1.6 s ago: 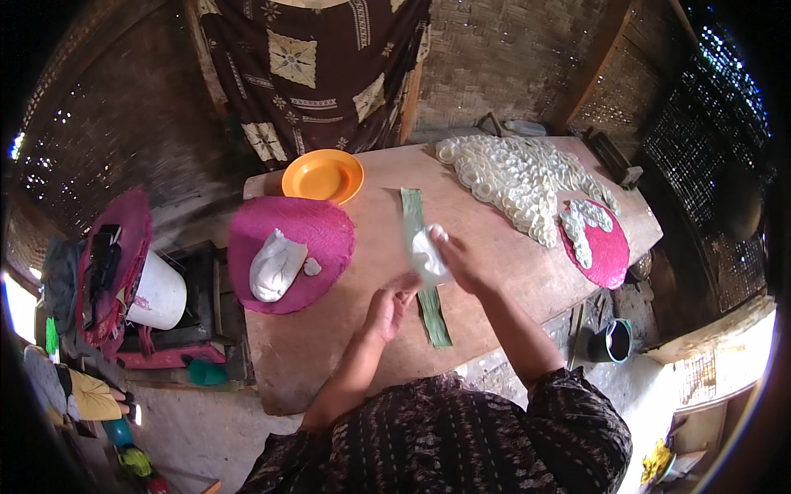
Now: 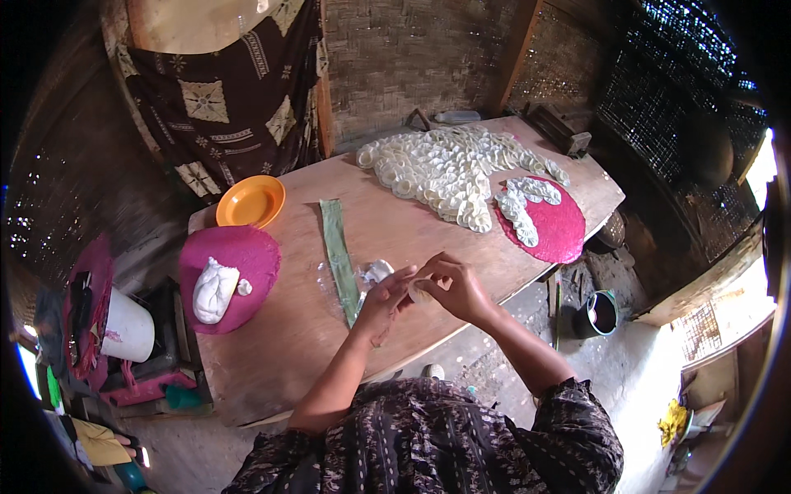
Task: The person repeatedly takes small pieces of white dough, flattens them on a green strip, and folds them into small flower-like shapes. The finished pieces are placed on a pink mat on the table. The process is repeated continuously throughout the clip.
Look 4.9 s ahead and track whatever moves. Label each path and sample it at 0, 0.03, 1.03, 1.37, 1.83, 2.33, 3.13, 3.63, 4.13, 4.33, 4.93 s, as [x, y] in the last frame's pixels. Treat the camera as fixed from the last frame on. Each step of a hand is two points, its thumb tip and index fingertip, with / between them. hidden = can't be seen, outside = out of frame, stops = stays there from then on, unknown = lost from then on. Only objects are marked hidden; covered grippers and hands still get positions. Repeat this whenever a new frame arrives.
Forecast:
white dough flower: [420, 290] [419, 283] [560, 206] [546, 186] [559, 187] [536, 219] [460, 257] [423, 262] [404, 241] [404, 184] [385, 182]
left hand: [406, 284]/[414, 273] [412, 284]/[420, 273] [465, 266]/[460, 254] [445, 250]/[442, 242] [440, 243]/[438, 236] [451, 238]/[449, 230] [426, 238]/[439, 246] [375, 258]/[397, 250] [410, 285]/[374, 256] [366, 289]/[332, 269] [312, 313]/[288, 305]
right hand: [420, 285]/[414, 274] [425, 282]/[420, 271] [561, 214]/[553, 207] [539, 186]/[551, 175] [549, 202]/[554, 192] [547, 230]/[538, 215] [486, 270]/[462, 253] [450, 255]/[440, 229] [414, 238]/[410, 205] [414, 183]/[407, 152] [386, 191]/[373, 168]

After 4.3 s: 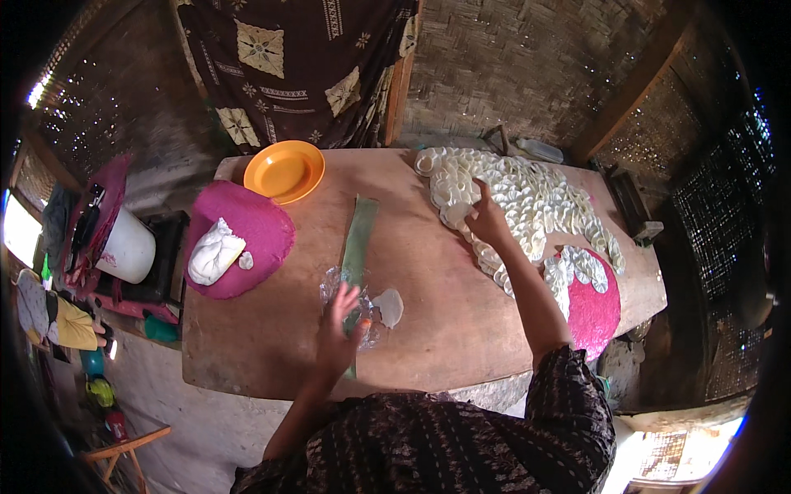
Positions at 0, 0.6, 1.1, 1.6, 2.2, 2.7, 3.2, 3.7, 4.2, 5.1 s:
clear plastic sheet: [349, 309] [349, 309] [373, 278] [348, 317] [342, 321] [375, 240] [320, 293] [298, 345] stops
small white dough lump: [388, 308] [388, 308] [392, 304] [360, 318] [366, 310] [375, 233] [375, 261] [320, 271] [371, 292] [371, 292]
white dough flower: [457, 215] [439, 203] hidden hidden hidden hidden hidden hidden hidden hidden
white dough flower: hidden hidden hidden hidden hidden hidden hidden hidden [301, 277] [273, 301]
left hand: [367, 322]/[342, 286] [307, 319]/[287, 299] [355, 358]/[358, 346] [354, 390]/[361, 364] [361, 400]/[367, 371] [360, 396]/[366, 369] [314, 287]/[319, 273] [317, 279]/[321, 275] [273, 261]/[297, 264] [273, 316]/[276, 298]
right hand: [468, 218]/[474, 180] [436, 212]/[432, 182] [400, 289]/[418, 288] [363, 306]/[366, 304] [360, 321]/[371, 295] [363, 238]/[381, 221] [361, 258]/[379, 254] [328, 273]/[339, 266] [342, 287]/[335, 281] [282, 301]/[286, 301]

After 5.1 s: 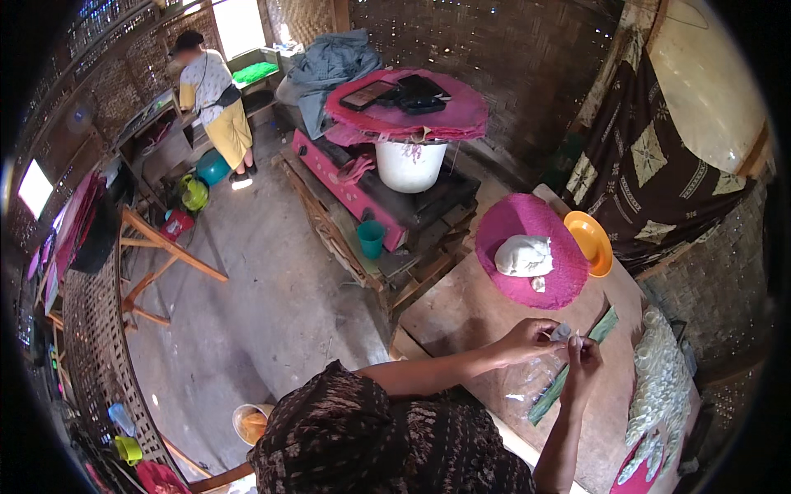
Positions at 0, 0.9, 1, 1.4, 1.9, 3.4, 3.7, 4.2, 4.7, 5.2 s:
white dough flower: [564, 335] [578, 405] [572, 413] [567, 439] [609, 462] [664, 435] [635, 479] [626, 476] [643, 435] [638, 415]
left hand: [559, 346]/[564, 334] [566, 403]/[586, 388] [563, 416]/[585, 392] [557, 441]/[576, 426] [608, 438]/[606, 439] [614, 397]/[613, 393] [614, 397]/[611, 393] [623, 409]/[620, 403] [645, 407]/[640, 413] [625, 388]/[625, 387]
right hand: [572, 341]/[572, 343] [570, 411]/[577, 405] [565, 418]/[574, 414] [563, 454]/[570, 443] [585, 477]/[599, 462] [648, 444]/[662, 437] [626, 489]/[634, 480] [613, 493]/[622, 479] [628, 456]/[640, 433] [631, 420]/[639, 399]

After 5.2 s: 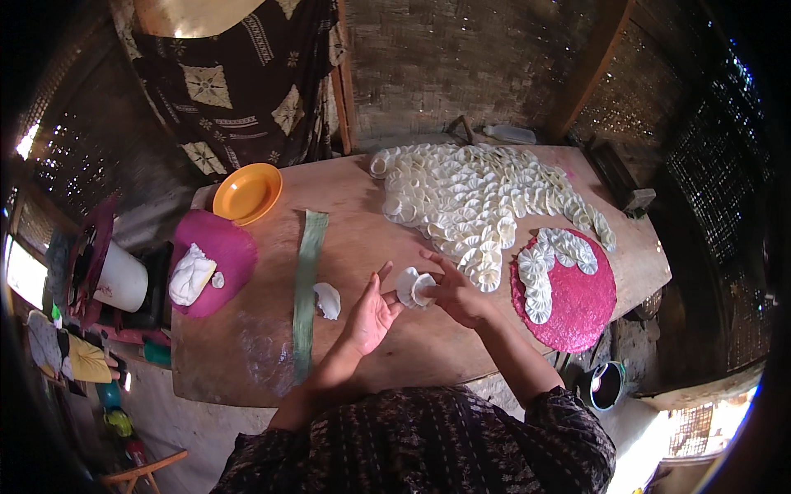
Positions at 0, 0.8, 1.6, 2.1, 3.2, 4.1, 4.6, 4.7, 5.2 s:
clear plastic sheet: [268, 354] [268, 354] [268, 354] [268, 354] [266, 355] [254, 345] [306, 320] [307, 321] [307, 303]
small white dough lump: [326, 300] [326, 300] [312, 308] hidden [251, 359] [273, 341] [328, 321] [329, 320] [330, 292]
white dough flower: [415, 288] [397, 203] [403, 225] hidden hidden hidden hidden hidden hidden
left hand: [371, 276]/[390, 264] [322, 311]/[281, 285] [291, 305]/[271, 286] [252, 308]/[277, 285] [242, 318]/[274, 317] [267, 302]/[295, 298] [323, 393]/[326, 363] [321, 394]/[325, 364] [325, 402]/[328, 372]
right hand: [428, 291]/[423, 256] [420, 223]/[408, 186] [321, 311]/[327, 297] [222, 390]/[211, 338] [272, 321]/[270, 318] [256, 348]/[275, 329] [318, 325]/[334, 313] [323, 337]/[338, 308] [320, 303]/[337, 268]

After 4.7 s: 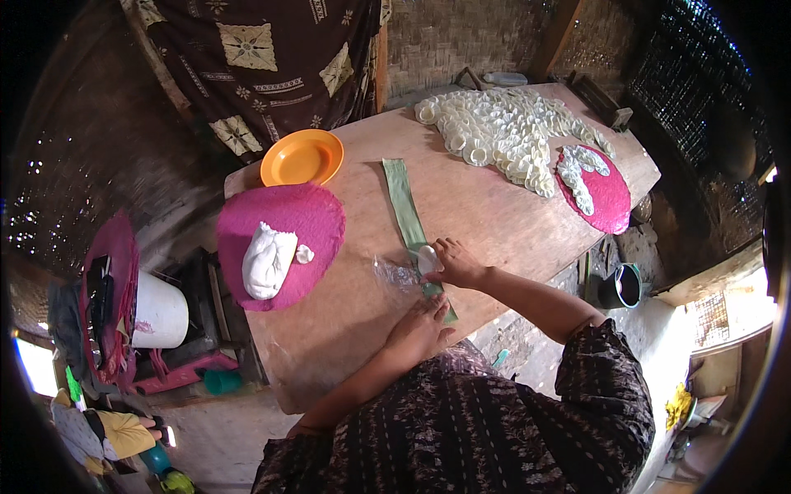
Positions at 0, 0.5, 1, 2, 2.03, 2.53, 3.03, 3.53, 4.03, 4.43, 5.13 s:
clear plastic sheet: [400, 272] [395, 255] [393, 211] [392, 319] stops
small white dough lump: [428, 261] [419, 233] [399, 185] [436, 237] [437, 241] stops
white dough flower: hidden hidden hidden [397, 262] [398, 263] [421, 250] [471, 272] [524, 256] [586, 224] [608, 163] [608, 157]
left hand: [453, 330]/[442, 302] [458, 337]/[447, 309] [427, 290]/[414, 263] [405, 261]/[404, 252] [401, 261]/[402, 254] [414, 255]/[412, 244] [469, 274]/[471, 255] [508, 236]/[508, 230] [534, 244]/[524, 243] [517, 215]/[511, 212] [501, 198]/[498, 194]
right hand: [425, 279]/[429, 248] [412, 247]/[413, 212] [388, 200]/[402, 172] [428, 241]/[429, 237] [431, 244]/[435, 239] [435, 244]/[431, 245] [481, 274]/[479, 260] [556, 266]/[536, 251] [592, 232]/[578, 224] [610, 174]/[606, 164] [605, 164]/[607, 153]

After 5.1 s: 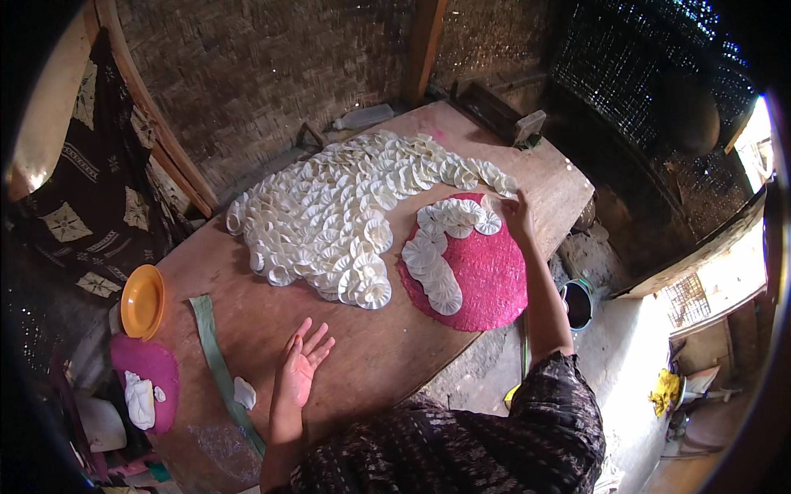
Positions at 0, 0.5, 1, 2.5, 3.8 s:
white dough flower: [504, 196] [473, 258] [468, 247] [294, 288] [296, 330]
left hand: [295, 337]/[308, 320] [311, 333]/[324, 316] [333, 320]/[346, 295] [275, 342]/[258, 323] [267, 334]/[268, 319]
right hand: [501, 208]/[504, 190] [498, 269]/[478, 253] [493, 265]/[472, 251] [302, 294]/[289, 264] [297, 329]/[294, 298]

